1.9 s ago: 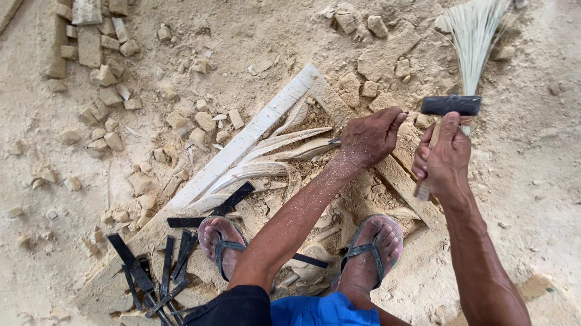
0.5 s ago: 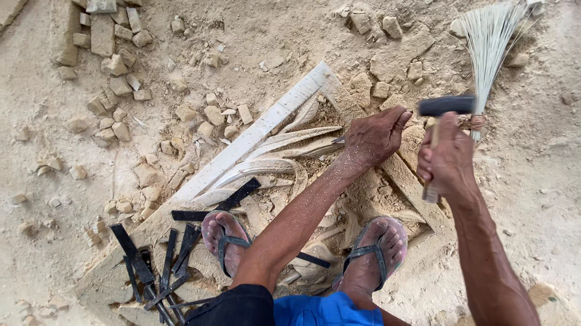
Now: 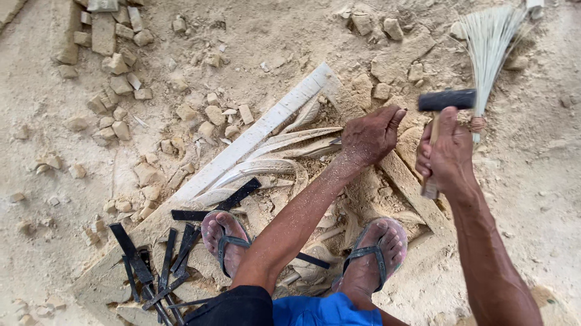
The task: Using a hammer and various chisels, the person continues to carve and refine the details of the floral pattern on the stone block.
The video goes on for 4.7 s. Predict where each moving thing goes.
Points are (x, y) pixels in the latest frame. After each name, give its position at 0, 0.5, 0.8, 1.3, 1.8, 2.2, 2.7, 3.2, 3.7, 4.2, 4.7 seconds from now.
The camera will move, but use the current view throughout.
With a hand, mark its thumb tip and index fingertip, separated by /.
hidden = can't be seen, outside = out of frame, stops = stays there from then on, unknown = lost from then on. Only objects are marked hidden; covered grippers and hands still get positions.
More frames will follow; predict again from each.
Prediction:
small hammer with dark head and wooden handle: (443, 108) (436, 102) (423, 106) (422, 104) (424, 102) (403, 107) (397, 113) (391, 119) (407, 128) (420, 129) (408, 128)
thin metal carving chisel: (368, 128) (360, 128) (357, 128) (351, 130) (349, 130) (341, 131) (337, 133) (331, 135) (330, 139) (333, 142) (328, 140)
left hand: (400, 116)/(395, 122) (391, 116)/(387, 123) (390, 118)/(386, 123) (379, 112)/(378, 118) (376, 118)/(376, 121) (369, 117)/(371, 115) (364, 122)/(368, 125) (360, 124)/(364, 130) (360, 130)/(363, 138) (360, 133)/(363, 141) (359, 134)/(359, 142)
right hand: (447, 111)/(424, 138) (430, 112)/(416, 134) (431, 110)/(414, 136) (429, 106)/(406, 135) (426, 109)/(405, 137) (412, 111)/(396, 140) (404, 120)/(391, 149) (396, 126)/(383, 150) (410, 134)/(387, 156) (407, 139)/(386, 157) (406, 138)/(385, 159)

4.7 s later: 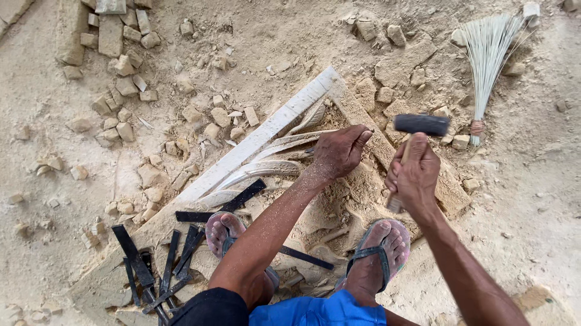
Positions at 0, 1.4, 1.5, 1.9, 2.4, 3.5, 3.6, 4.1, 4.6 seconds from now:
small hammer with dark head and wooden handle: (418, 131) (442, 205) (387, 207) (419, 203) (421, 165) (227, 151) (226, 156) (222, 167) (224, 165)
thin metal carving chisel: (339, 142) (411, 190) (402, 187) (366, 173) (278, 158) (268, 156) (273, 160) (275, 168) (275, 171)
left hand: (369, 137)/(369, 144) (455, 201)/(458, 192) (479, 203)/(483, 195) (376, 178)/(378, 178) (280, 157)/(279, 159) (281, 159)/(281, 159) (279, 162)/(280, 160) (281, 172)/(285, 163) (282, 178)/(286, 162)
right hand: (416, 141)/(394, 161) (408, 218)/(404, 237) (392, 233)/(399, 246) (404, 215)/(407, 231) (411, 186)/(416, 199) (245, 171)/(264, 164) (245, 174)/(265, 166) (235, 183)/(259, 174) (238, 183)/(262, 177)

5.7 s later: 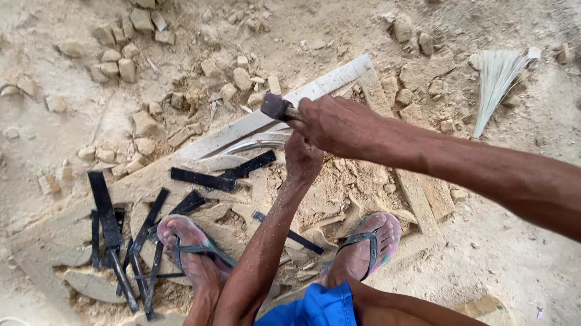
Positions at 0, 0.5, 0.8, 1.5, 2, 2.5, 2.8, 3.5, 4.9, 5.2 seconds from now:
small hammer with dark head and wooden handle: (282, 110) (285, 107) (288, 117) (283, 97) (290, 101) (301, 107) (304, 98) (310, 114) (302, 111) (303, 115)
thin metal carving chisel: (306, 141) (310, 141) (301, 139) (302, 130) (310, 130) (315, 131) (316, 130) (323, 137) stops
left hand: (316, 141)/(318, 132) (318, 144)/(323, 138) (315, 142)/(316, 134) (313, 139)/(312, 130) (318, 134)/(323, 126) (323, 136)/(327, 127) (325, 137)/(329, 129) (330, 137)/(334, 136) (324, 134)/(328, 128) (326, 141)/(332, 134)
right hand: (293, 125)/(307, 127) (297, 124)/(311, 128) (295, 126)/(315, 133) (293, 119)/(311, 123) (302, 121)/(321, 125) (312, 119)/(329, 125) (314, 117)/(331, 124) (322, 128)/(337, 132) (314, 126)/(329, 130) (316, 130)/(332, 132)

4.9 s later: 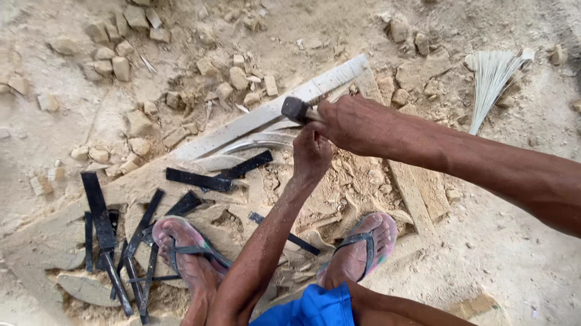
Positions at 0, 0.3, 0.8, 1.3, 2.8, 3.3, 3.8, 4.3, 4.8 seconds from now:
small hammer with dark head and wooden handle: (300, 111) (301, 116) (307, 116) (301, 98) (310, 113) (318, 101) (314, 114) (317, 115) (320, 102)
thin metal carving chisel: (316, 136) (318, 139) (320, 138) (314, 130) (316, 135) (323, 131) (326, 138) (329, 137) (328, 133)
left hand: (322, 135)/(325, 129) (324, 142)/(330, 135) (325, 142)/(330, 137) (322, 135)/(322, 129) (326, 138)/(333, 125) (326, 137)/(330, 132) (334, 141)/(339, 136) (337, 141)/(343, 140) (337, 137)/(342, 130)
right hand: (312, 126)/(327, 131) (315, 130)/(330, 133) (320, 129)/(335, 134) (312, 118)/(328, 125) (323, 132)/(339, 138) (326, 118)/(342, 125) (322, 127)/(338, 130) (326, 129)/(343, 133) (330, 122)/(345, 130)

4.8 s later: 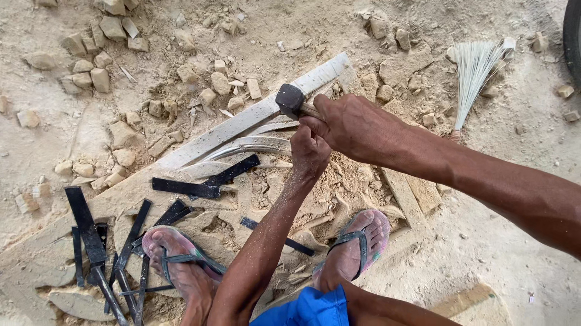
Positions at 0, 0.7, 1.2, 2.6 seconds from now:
small hammer with dark head and wooden handle: (296, 103) (299, 112) (300, 111) (401, 117)
thin metal carving chisel: (311, 133) (313, 137) (320, 140) (269, 74)
left hand: (321, 136)/(325, 129) (329, 132)/(331, 137) (332, 139)/(335, 134) (286, 78)/(291, 103)
right hand: (306, 123)/(324, 130) (309, 128)/(328, 134) (313, 128)/(327, 129) (385, 139)/(392, 153)

